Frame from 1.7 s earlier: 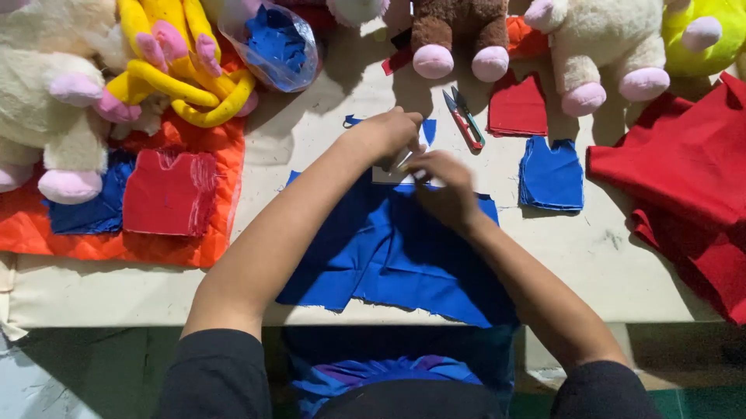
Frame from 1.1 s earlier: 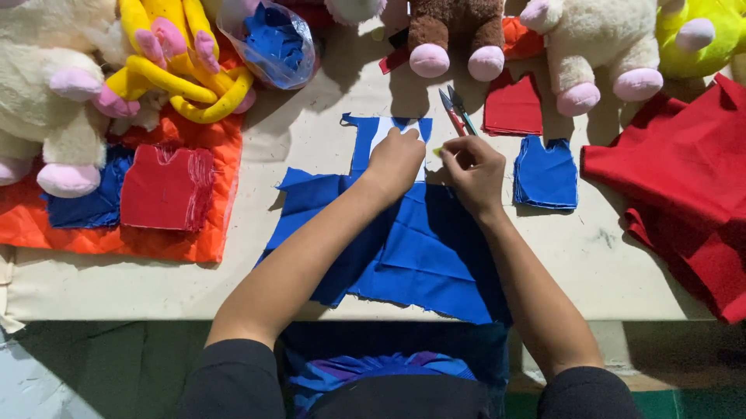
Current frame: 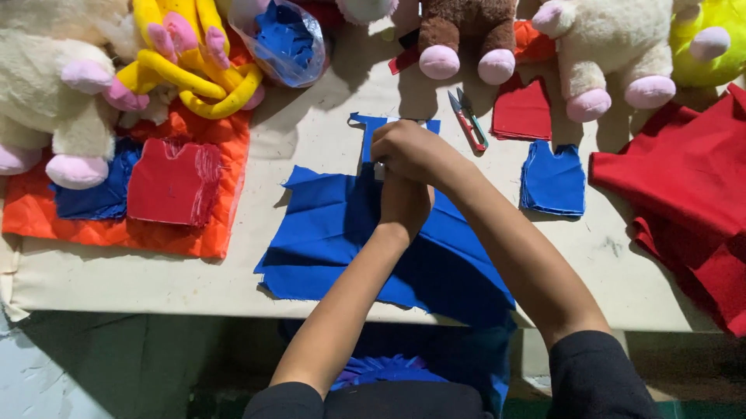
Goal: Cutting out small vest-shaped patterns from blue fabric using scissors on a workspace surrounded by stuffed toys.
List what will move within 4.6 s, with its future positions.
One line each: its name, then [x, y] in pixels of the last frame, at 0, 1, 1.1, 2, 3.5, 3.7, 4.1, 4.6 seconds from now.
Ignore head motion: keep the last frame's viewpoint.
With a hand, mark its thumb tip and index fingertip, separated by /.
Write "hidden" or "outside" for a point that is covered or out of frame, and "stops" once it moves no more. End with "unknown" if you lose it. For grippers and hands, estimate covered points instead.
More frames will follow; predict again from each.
left hand: [423, 174]/[420, 160] [419, 178]/[416, 174] [419, 180]/[415, 177] [414, 181]/[411, 183] [426, 174]/[424, 151] [426, 176]/[424, 149] [424, 175]/[424, 152] [422, 179]/[423, 172]
right hand: [385, 156]/[375, 163] [376, 160]/[375, 171] [383, 159]/[383, 173] [383, 149]/[377, 154] [392, 116]/[387, 120] [398, 109]/[389, 112] [392, 112]/[391, 120] [382, 135]/[382, 143]

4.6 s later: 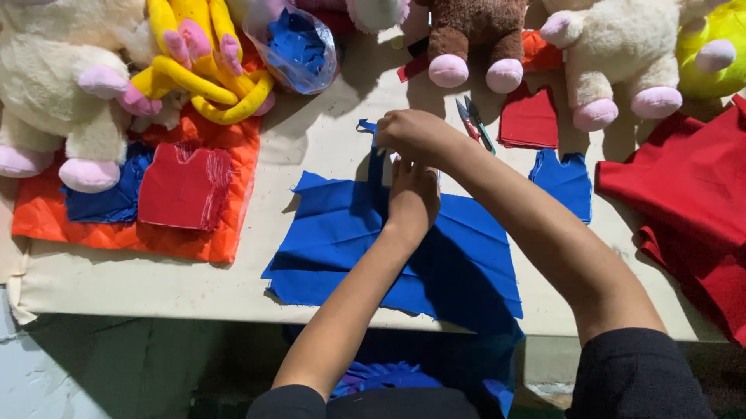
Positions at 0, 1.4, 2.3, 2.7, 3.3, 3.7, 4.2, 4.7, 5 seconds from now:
small yellow tailor's chalk: hidden [439, 123] [366, 74] stops
red and green thread snips: [476, 125] [476, 125] [478, 126] [463, 139] [505, 119] [506, 122] [494, 129] [472, 147] [474, 139]
left hand: [431, 185]/[432, 178] [432, 126]/[440, 114] [431, 144]/[430, 123] [429, 146]/[422, 100] [430, 146]/[425, 106] [434, 143]/[434, 134] [426, 139]/[443, 138] [435, 136]/[444, 118] [434, 150]/[444, 131]
right hand: [393, 142]/[392, 149] [439, 128]/[443, 120] [470, 143]/[477, 139] [460, 149]/[459, 146] [484, 135]/[485, 127] [491, 139]/[490, 123] [492, 130]/[466, 140] [458, 149]/[450, 168] [461, 141]/[444, 154]

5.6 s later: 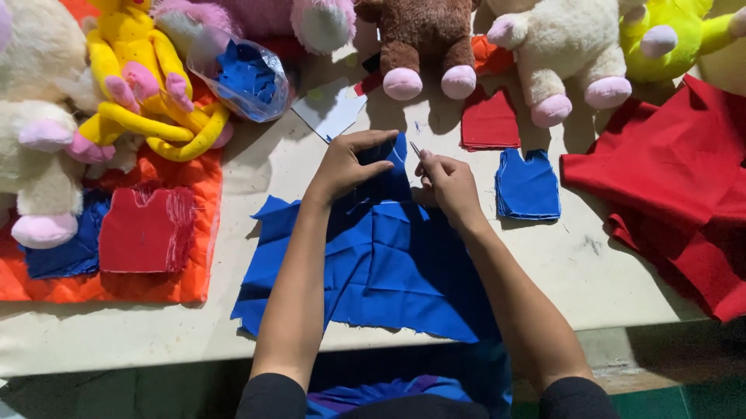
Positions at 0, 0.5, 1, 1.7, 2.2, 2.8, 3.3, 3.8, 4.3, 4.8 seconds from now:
red and green thread snips: [421, 156] [420, 158] [420, 154] [414, 161] [407, 160] [407, 158] [406, 158] [409, 163] stops
left hand: [395, 167]/[397, 131] [389, 161]/[393, 126] [373, 152]/[405, 128] [396, 167]/[400, 136] [399, 165]/[403, 129] [400, 163]/[403, 126] [400, 167]/[403, 129] [401, 171]/[405, 132] stops

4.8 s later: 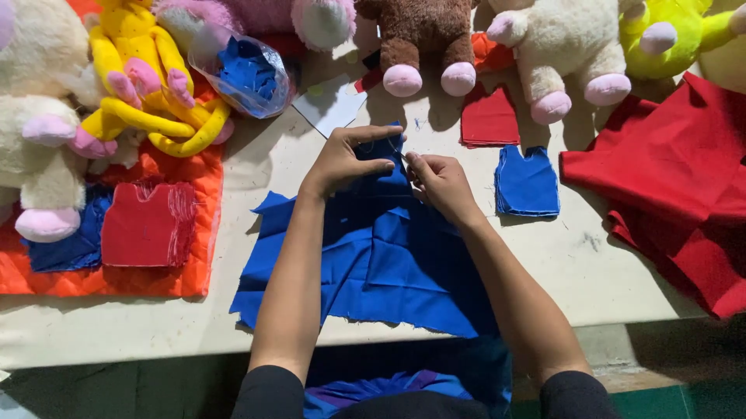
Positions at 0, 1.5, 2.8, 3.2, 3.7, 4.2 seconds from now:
left hand: [397, 169]/[401, 129] [402, 172]/[405, 128] [410, 176]/[412, 123] [411, 179]/[413, 121] [414, 172]/[413, 114] [404, 158]/[407, 108]

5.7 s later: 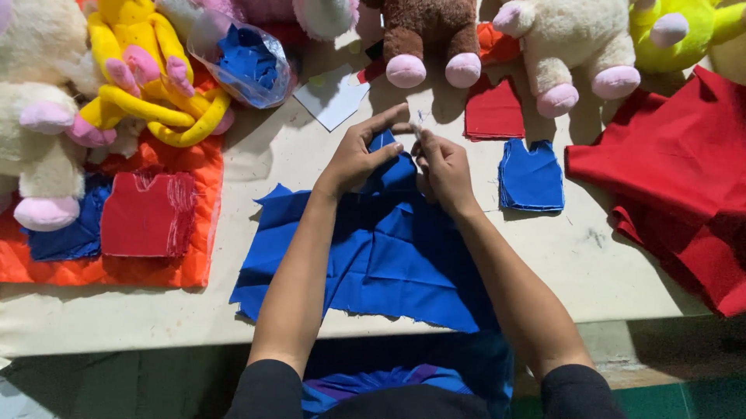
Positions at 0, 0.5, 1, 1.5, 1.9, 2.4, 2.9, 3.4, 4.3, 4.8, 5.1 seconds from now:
red and green thread snips: [418, 135] [430, 135] [429, 136] [429, 135] [429, 135] [431, 134] [442, 122] [435, 132] [432, 135] stops
small blue fabric scrap: hidden hidden [379, 157] [372, 133] [263, 76] hidden hidden hidden hidden hidden hidden
left hand: [404, 150]/[409, 104] [391, 167]/[394, 143] [394, 166]/[383, 152] [365, 125]/[363, 134] [272, 61]/[260, 56] [391, 135]/[385, 127] [403, 109]/[401, 91] [414, 178]/[403, 136] [374, 147]/[339, 133] [385, 138]/[376, 126] [383, 135]/[374, 101]
right hand: [429, 126]/[419, 150] [415, 140]/[424, 138] [415, 140]/[420, 139] [415, 137]/[422, 141] [420, 140]/[423, 143] [416, 137]/[417, 136] [427, 128]/[421, 130] [416, 145]/[418, 135] [418, 145]/[417, 134] [412, 143]/[411, 134] [413, 152]/[412, 146]

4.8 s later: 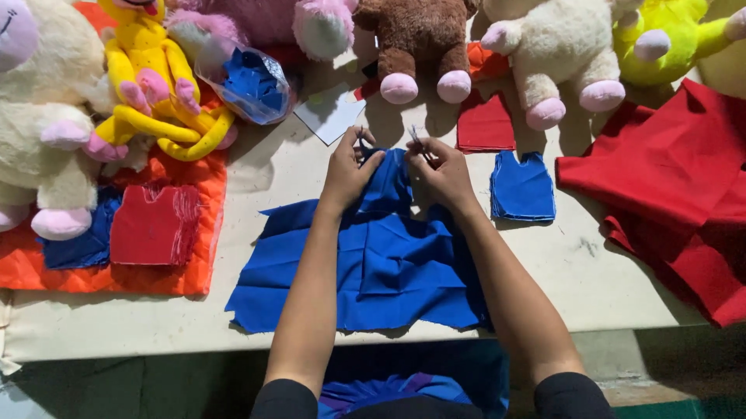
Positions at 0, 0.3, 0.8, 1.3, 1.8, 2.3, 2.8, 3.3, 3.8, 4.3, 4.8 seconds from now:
red and green thread snips: [421, 145] [420, 145] [413, 138] [402, 148] [402, 147] [401, 144] [404, 140] [399, 149] [413, 134] [415, 136] [423, 123]
left hand: [380, 151]/[370, 140] [378, 149]/[369, 117] [391, 154]/[389, 146] [389, 153]/[391, 148] [389, 155]/[392, 148] [390, 156]/[392, 149] [390, 156]/[393, 149] [389, 157]/[391, 150] [387, 153]/[390, 147] [375, 137]/[378, 137] [370, 136]/[372, 126]
right hand: [405, 156]/[405, 147] [407, 164]/[406, 158] [419, 123]/[405, 150] [407, 141]/[407, 162] [408, 138]/[404, 156] [402, 138]/[403, 155] [407, 134]/[407, 154] [405, 143]/[404, 162] [412, 129]/[412, 150] [399, 152]/[408, 155] [405, 137]/[406, 131]

